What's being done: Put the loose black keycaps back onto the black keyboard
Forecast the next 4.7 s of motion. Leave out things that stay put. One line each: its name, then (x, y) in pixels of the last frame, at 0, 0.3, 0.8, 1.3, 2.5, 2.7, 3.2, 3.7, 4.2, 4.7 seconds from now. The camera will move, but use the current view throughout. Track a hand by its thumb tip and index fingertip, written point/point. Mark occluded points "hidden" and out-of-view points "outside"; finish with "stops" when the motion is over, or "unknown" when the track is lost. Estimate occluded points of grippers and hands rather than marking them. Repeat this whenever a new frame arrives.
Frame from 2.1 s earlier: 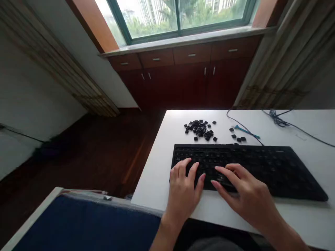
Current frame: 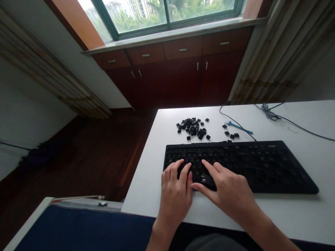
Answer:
small black handheld tool with metal tip: (208, 178) (207, 179) (208, 179) (207, 178) (208, 178) (209, 179) (230, 186) (230, 187) (220, 178) (214, 176)
left hand: (189, 176)/(191, 164) (188, 177)/(191, 165) (189, 177)/(191, 164) (188, 178)/(191, 165) (188, 176)/(191, 164) (189, 177)/(191, 165) (197, 176)/(195, 160) (200, 177)/(199, 161) (195, 177)/(196, 162) (187, 180)/(187, 166)
right hand: (196, 184)/(204, 161) (196, 184)/(203, 161) (197, 183)/(204, 161) (196, 183)/(203, 160) (196, 185)/(203, 161) (197, 185)/(203, 161) (218, 185)/(218, 170) (221, 184)/(219, 174) (210, 177)/(209, 164) (203, 179)/(209, 160)

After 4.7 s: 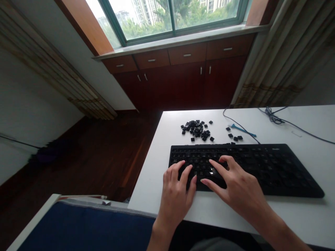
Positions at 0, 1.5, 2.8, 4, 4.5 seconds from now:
small black handheld tool with metal tip: (218, 176) (241, 138) (251, 124) (237, 126) (236, 127)
left hand: (192, 179)/(192, 166) (222, 176)/(221, 160) stops
right hand: (208, 179)/(213, 161) (235, 144)/(233, 143) (241, 118)/(234, 125) (228, 128)/(229, 129) (231, 130)/(231, 126)

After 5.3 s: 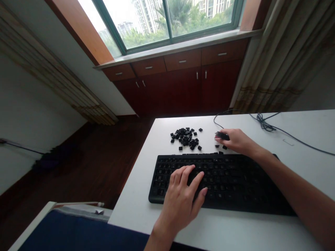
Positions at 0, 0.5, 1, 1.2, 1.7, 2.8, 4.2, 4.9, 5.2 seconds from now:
small black handheld tool with metal tip: (223, 136) (209, 144) (214, 154) (218, 156) (215, 167) (214, 176) (217, 179) (214, 153) (211, 153)
left hand: (202, 189)/(204, 173) (203, 190)/(204, 173) (203, 191)/(202, 173) (198, 177)/(200, 162) (201, 170)/(202, 166) (196, 167)/(199, 167) (196, 167)/(199, 167) (186, 153)/(190, 150) (169, 139)/(172, 136)
right hand: (217, 140)/(217, 138) (201, 146)/(205, 145) (202, 159)/(202, 159) (206, 161)/(205, 158) (207, 171)/(203, 167) (211, 177)/(202, 171) (217, 178)/(204, 176) (203, 150)/(202, 159) (200, 146)/(206, 159)

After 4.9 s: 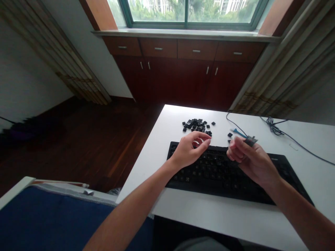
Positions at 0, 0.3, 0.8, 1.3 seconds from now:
small black handheld tool with metal tip: (248, 143) (247, 143) (256, 148) (199, 156)
left hand: (211, 142)/(212, 139) (192, 125)/(192, 123) (186, 123)/(185, 121) (179, 121)/(178, 119)
right hand: (235, 139)/(231, 148) (233, 135)/(237, 148) (232, 139)/(241, 162) (192, 160)/(195, 155)

